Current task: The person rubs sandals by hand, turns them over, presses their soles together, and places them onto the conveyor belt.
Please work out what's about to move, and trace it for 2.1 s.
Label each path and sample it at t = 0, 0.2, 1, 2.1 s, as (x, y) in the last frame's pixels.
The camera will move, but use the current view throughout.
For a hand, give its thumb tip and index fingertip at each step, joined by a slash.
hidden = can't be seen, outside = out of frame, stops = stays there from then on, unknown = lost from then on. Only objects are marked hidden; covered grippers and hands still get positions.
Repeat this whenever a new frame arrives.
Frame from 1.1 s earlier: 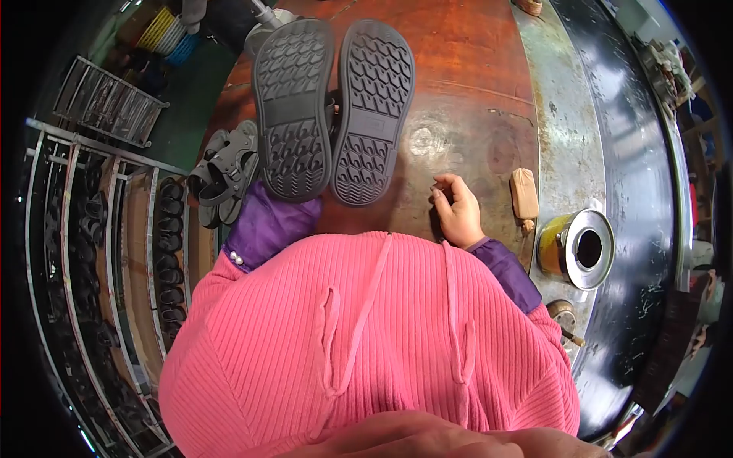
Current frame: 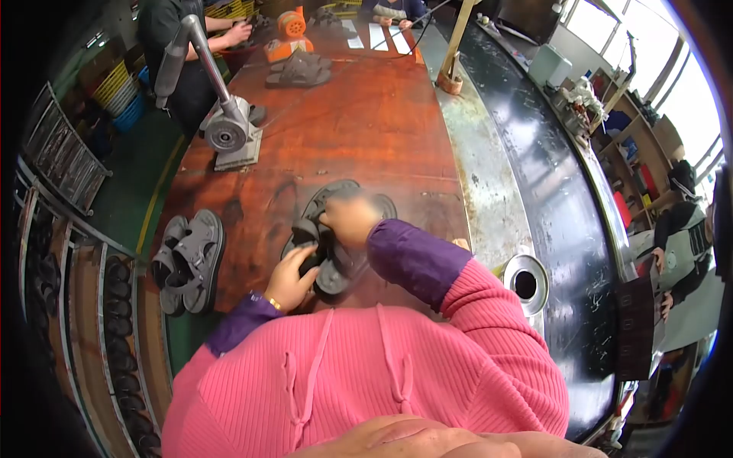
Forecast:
pair of dark gray sandals: (336, 240) (333, 235) (522, 130) (522, 130)
left hand: (318, 264)/(313, 242) (282, 272)/(282, 261) (289, 268)/(289, 259) (289, 267)/(289, 264)
right hand: (339, 229)/(324, 217) (338, 222)/(338, 224) (485, 118)/(476, 108) unknown

